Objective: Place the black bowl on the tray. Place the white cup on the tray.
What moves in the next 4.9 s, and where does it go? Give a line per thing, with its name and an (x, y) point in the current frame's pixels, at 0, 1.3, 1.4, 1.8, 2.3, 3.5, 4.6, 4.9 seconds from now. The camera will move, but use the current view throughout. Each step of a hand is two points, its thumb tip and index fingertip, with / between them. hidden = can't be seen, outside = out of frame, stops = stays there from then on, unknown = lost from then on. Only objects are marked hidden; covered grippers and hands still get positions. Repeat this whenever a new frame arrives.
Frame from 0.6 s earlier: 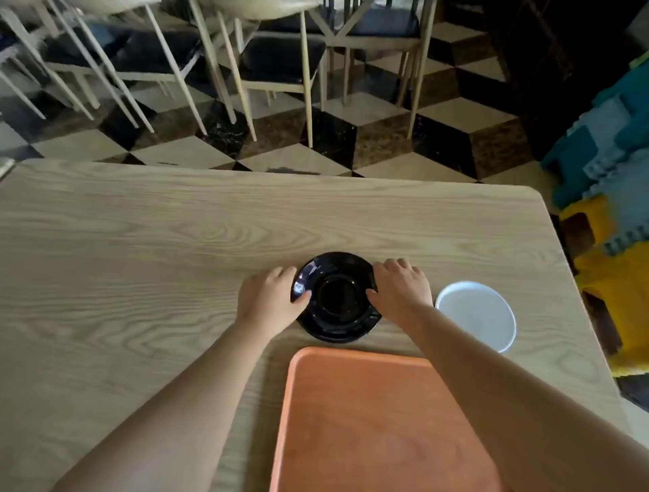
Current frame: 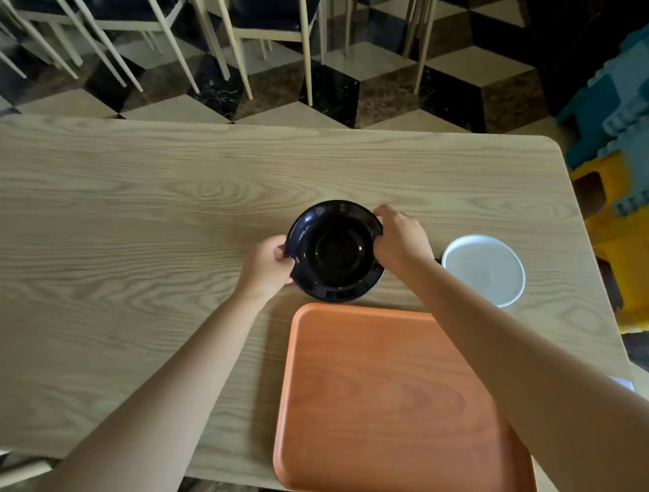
black bowl: (336, 251) (337, 356) (337, 356) (337, 357) (332, 355) stops
white cup with black handle: (483, 271) (483, 271) (483, 271) (483, 271) (483, 271) (471, 345) (466, 351) (467, 352)
left hand: (288, 261)/(301, 250) (282, 356)/(292, 324) (284, 357)/(290, 324) (281, 344)/(285, 326) (441, 314)/(455, 266) (441, 376)/(424, 337) (447, 394)/(428, 343) (557, 461)/(560, 413)
right hand: (389, 236)/(377, 222) (397, 368)/(378, 338) (398, 366)/(378, 338) (396, 371)/(388, 352) (492, 325)/(505, 269) (475, 397)/(521, 324) (473, 400)/(506, 335) (605, 410)/(627, 378)

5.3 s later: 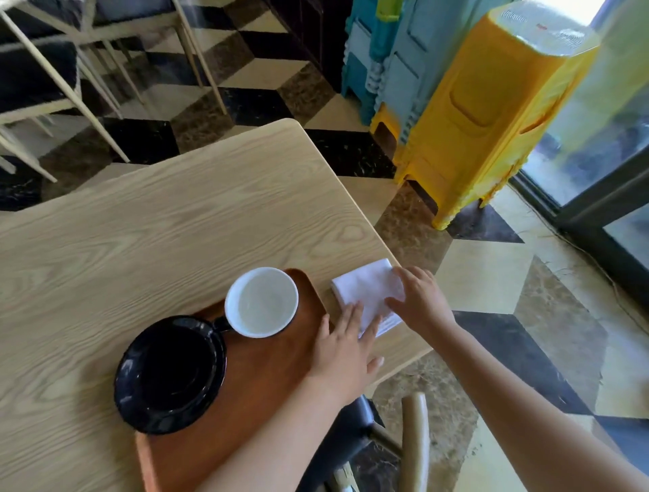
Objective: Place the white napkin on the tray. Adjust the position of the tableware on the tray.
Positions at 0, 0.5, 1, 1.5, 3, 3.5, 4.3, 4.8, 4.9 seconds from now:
black bowl: (170, 374) (170, 374) (170, 374) (170, 374) (171, 374) (178, 401) (163, 409) stops
folded white napkin: (369, 295) (372, 301) (350, 347) (300, 372) (298, 378) stops
left hand: (380, 351)/(377, 306) (376, 345)/(365, 317) (322, 366)/(304, 344) (276, 397)/(257, 363) (183, 461)/(174, 419) outside/(188, 449) (193, 398)/(186, 366) (241, 324)/(230, 293) (241, 329)/(229, 297)
right hand: (388, 300)/(395, 268) (393, 288)/(392, 289) (380, 328)/(371, 311) (332, 357)/(322, 325) (228, 420)/(222, 391) (236, 443)/(230, 418) (264, 345)/(262, 330) (291, 290)/(281, 266) (291, 291)/(280, 266)

